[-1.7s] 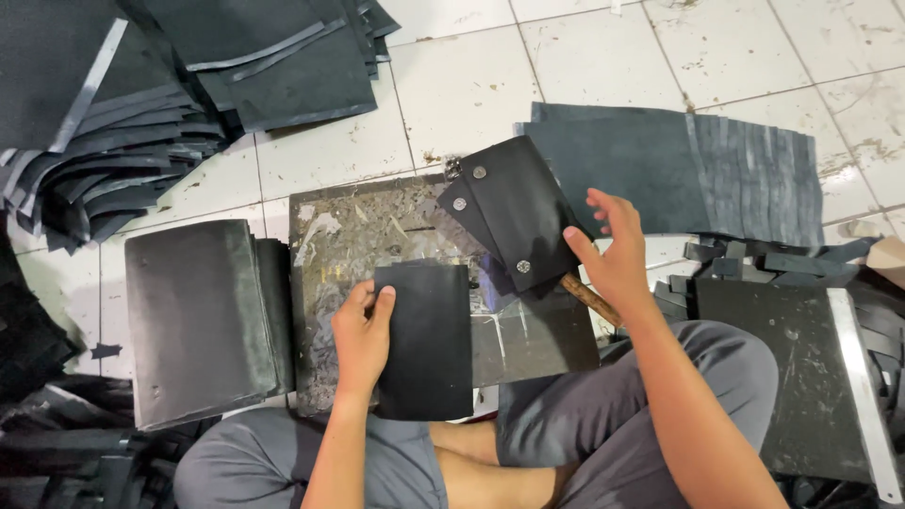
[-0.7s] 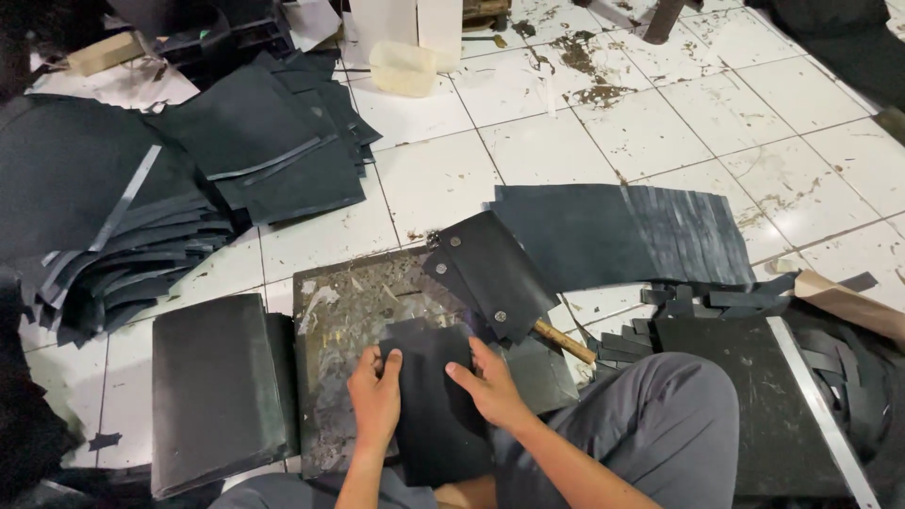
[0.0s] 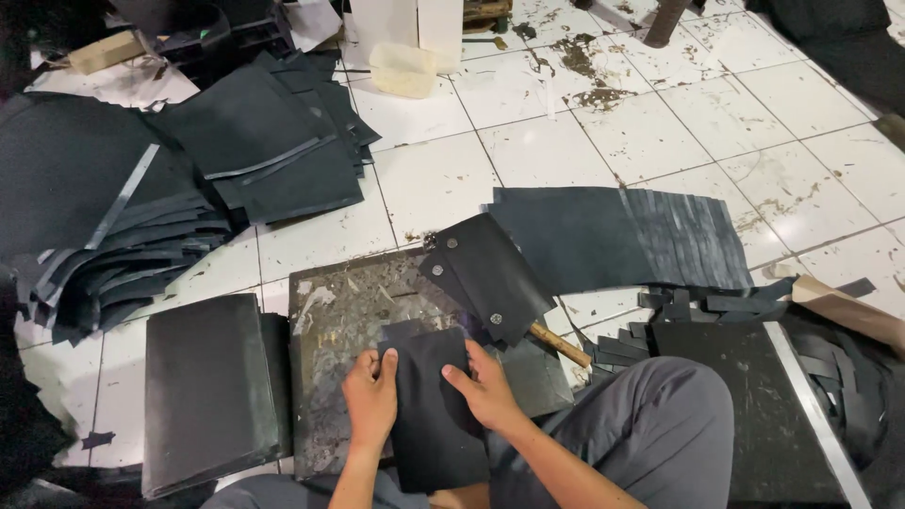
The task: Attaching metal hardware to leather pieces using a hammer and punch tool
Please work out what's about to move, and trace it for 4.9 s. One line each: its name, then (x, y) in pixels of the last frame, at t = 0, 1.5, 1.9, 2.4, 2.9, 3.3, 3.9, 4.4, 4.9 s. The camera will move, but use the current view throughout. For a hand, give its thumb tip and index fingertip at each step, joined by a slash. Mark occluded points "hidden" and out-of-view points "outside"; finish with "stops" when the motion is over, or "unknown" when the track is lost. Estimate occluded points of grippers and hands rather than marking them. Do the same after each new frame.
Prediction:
black leather piece with blue backing: (431, 411) (393, 388) (238, 368) (236, 360) (227, 355) (235, 351) (242, 344) (237, 346) (227, 350)
left hand: (390, 356)/(389, 368) (363, 364)/(357, 346) (143, 417)/(127, 395) (213, 402)/(175, 382) (203, 395)/(172, 381) (207, 389)/(178, 378) (206, 377)/(193, 373) (194, 387)/(168, 377) (204, 388)/(166, 375)
right hand: (448, 374)/(445, 346) (407, 340)/(409, 315) (267, 321)/(298, 270) (235, 365)/(280, 293) (237, 392)/(278, 331) (239, 390)/(281, 329) (257, 386)/(294, 343) (250, 383)/(297, 335) (256, 388)/(284, 338)

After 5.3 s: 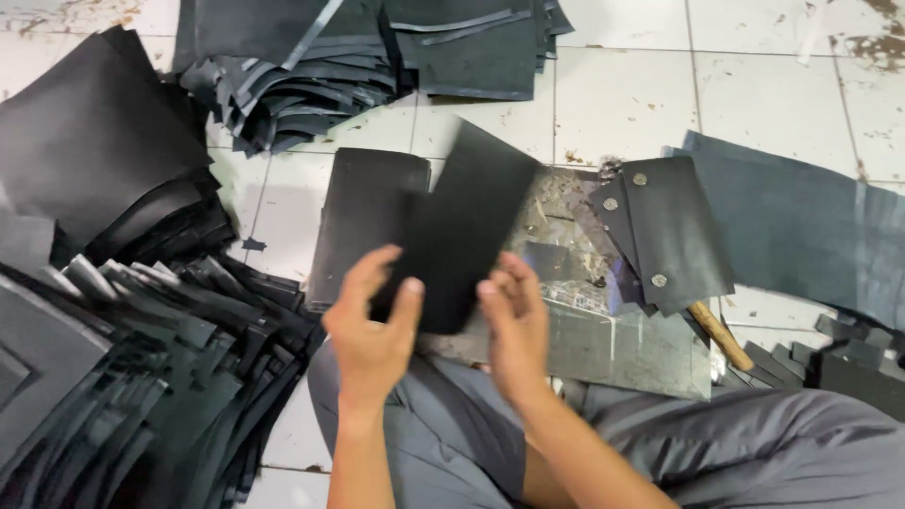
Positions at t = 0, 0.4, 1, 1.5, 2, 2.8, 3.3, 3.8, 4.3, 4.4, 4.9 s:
black leather piece with blue backing: (457, 229) (518, 340) (524, 358) (537, 361) (539, 358) (544, 359) (546, 360) (605, 324) (552, 310) (537, 309) (521, 280)
round metal snap: hidden hidden (614, 306) (584, 317) (577, 310) (577, 311) (567, 310) (596, 313) hidden hidden hidden
left hand: (412, 283)/(397, 253) (509, 288)/(503, 268) (526, 299)/(530, 294) (545, 315)/(558, 307) (546, 315)/(562, 305) (555, 318)/(574, 297) (565, 314)/(570, 295) (596, 316)/(597, 308) (561, 337)/(566, 327) (528, 334)/(529, 324) (569, 315)/(574, 312)
right hand: (478, 286)/(497, 259) (577, 363)/(564, 361) (616, 308)/(618, 304) (588, 318)/(588, 312) (575, 310)/(579, 307) (573, 310)/(573, 291) (565, 307)/(569, 303) (590, 327)/(605, 311) (608, 344)/(612, 337) (596, 344)/(609, 342) (591, 319)/(585, 310)

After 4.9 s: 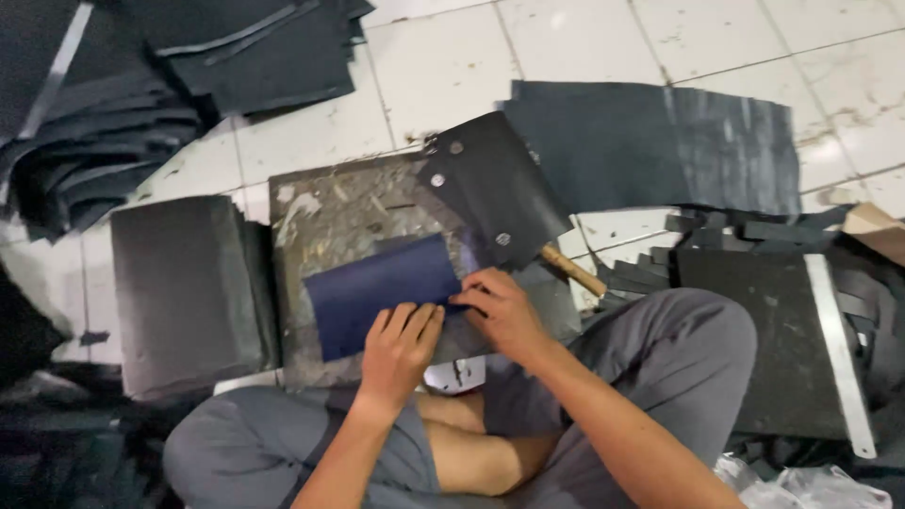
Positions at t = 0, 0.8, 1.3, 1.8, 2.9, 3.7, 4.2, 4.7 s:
left hand: (437, 314)/(441, 310) (441, 303)/(442, 292) (442, 295)/(440, 293) (441, 296)/(436, 294) (433, 305)/(419, 298) (430, 305)/(412, 296) (423, 301)/(417, 281) (426, 302)/(421, 281)
right hand: (464, 308)/(455, 302) (453, 295)/(451, 290) (460, 298)/(467, 296) (471, 296)/(490, 303) (449, 301)/(485, 307) (464, 301)/(469, 306) (461, 294)/(484, 305) (437, 297)/(478, 299)

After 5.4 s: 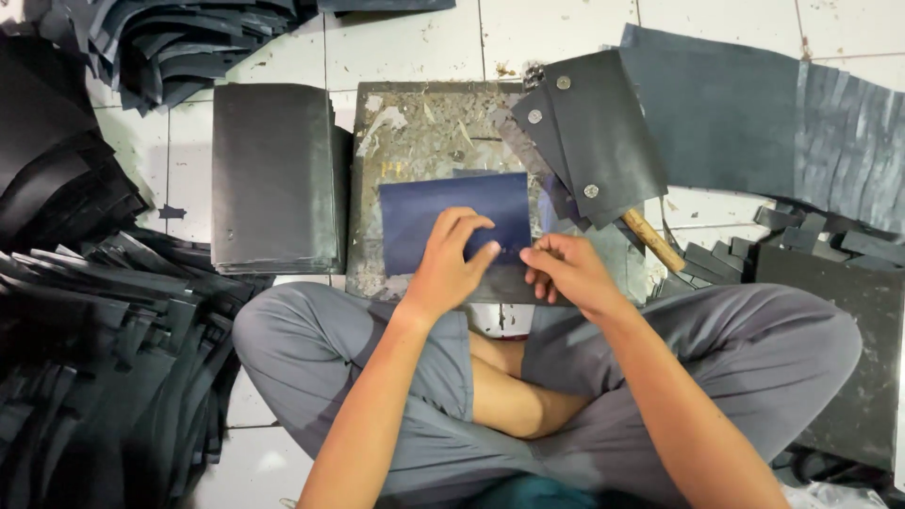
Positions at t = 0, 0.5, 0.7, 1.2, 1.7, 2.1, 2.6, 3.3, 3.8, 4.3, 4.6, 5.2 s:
black leather piece with blue backing: (455, 222) (475, 275) (478, 288) (493, 280) (483, 240) (479, 241) (471, 254) (474, 266) (473, 260) (476, 271) (482, 288) (481, 282)
round metal snap: hidden (531, 259) (529, 252) (546, 237) hidden hidden hidden (529, 274) (535, 276) (531, 315) (519, 352) (508, 328)
round metal snap: hidden hidden hidden hidden hidden hidden hidden (465, 158) (495, 197) (536, 258) (564, 235) (537, 249)
left hand: (495, 247)/(492, 227) (515, 255)/(516, 250) (509, 252)/(513, 247) (493, 260)/(480, 242) (476, 298)/(466, 284) (443, 263)/(431, 243) (433, 231)/(424, 223) (418, 225)/(415, 231) (430, 236)/(421, 227) (460, 246)/(456, 221) (474, 259)/(474, 240) (474, 264)/(477, 254)
right hand: (528, 252)/(531, 263) (544, 267)/(540, 250) (545, 260)/(538, 266) (565, 248)/(560, 257) (539, 301)/(525, 265) (510, 287)/(507, 245) (535, 255)/(539, 249) (469, 164)/(473, 154) (499, 192)/(514, 192) (537, 259)/(541, 262) (566, 239)/(582, 241) (540, 248)/(536, 238)

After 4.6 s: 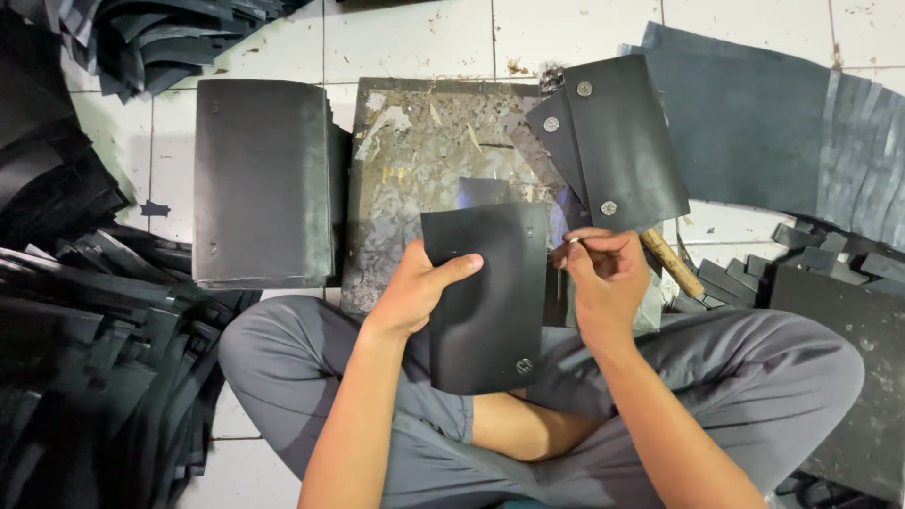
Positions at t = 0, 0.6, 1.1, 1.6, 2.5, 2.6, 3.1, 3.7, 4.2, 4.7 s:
black leather piece with blue backing: (486, 297) (486, 292) (490, 307) (486, 312) (485, 317) (488, 314) (482, 294) (469, 298) (472, 298) (510, 301)
round metal snap: (523, 366) (513, 341) (518, 371) (509, 382) (506, 397) (509, 390) (493, 346) (488, 352) (496, 349) (555, 340)
round metal snap: (574, 242) (545, 257) (548, 260) (543, 269) (546, 278) (552, 274) (541, 261) (533, 268) (526, 260) (548, 251)
left hand: (478, 266)/(479, 245) (478, 273)/(482, 262) (473, 280)/(484, 262) (473, 283)/(483, 266) (466, 290)/(480, 269) (465, 291)/(480, 268) (522, 250)/(521, 201) (501, 244)/(504, 247) (507, 245)/(507, 252) (522, 243)/(528, 245)
right hand: (575, 246)/(593, 250) (549, 256)/(544, 245) (555, 264)/(549, 257) (550, 266)/(545, 264) (551, 277)/(544, 273) (559, 271)/(551, 269) (554, 260)/(550, 255) (540, 269)/(540, 260) (527, 264)/(524, 259) (553, 252)/(548, 254)

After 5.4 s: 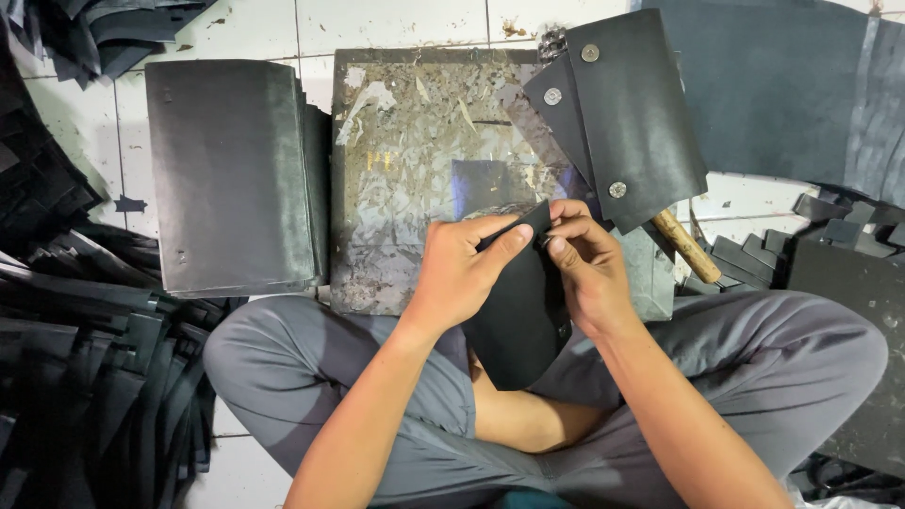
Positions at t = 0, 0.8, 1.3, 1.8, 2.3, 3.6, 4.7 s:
black leather piece with blue backing: (512, 300) (515, 297) (516, 298) (516, 298) (517, 291) (484, 180) (490, 168)
left hand: (522, 234)/(529, 225) (524, 232)/(532, 223) (525, 233)/(533, 226) (525, 237)/(534, 230) (520, 223)/(523, 220) (442, 256)/(445, 243) (450, 254)/(448, 239)
right hand: (549, 240)/(544, 242) (538, 238)/(552, 222) (533, 241)/(536, 235) (535, 241)/(536, 226) (538, 233)/(533, 216) (479, 247)/(473, 233) (479, 236)/(502, 241)

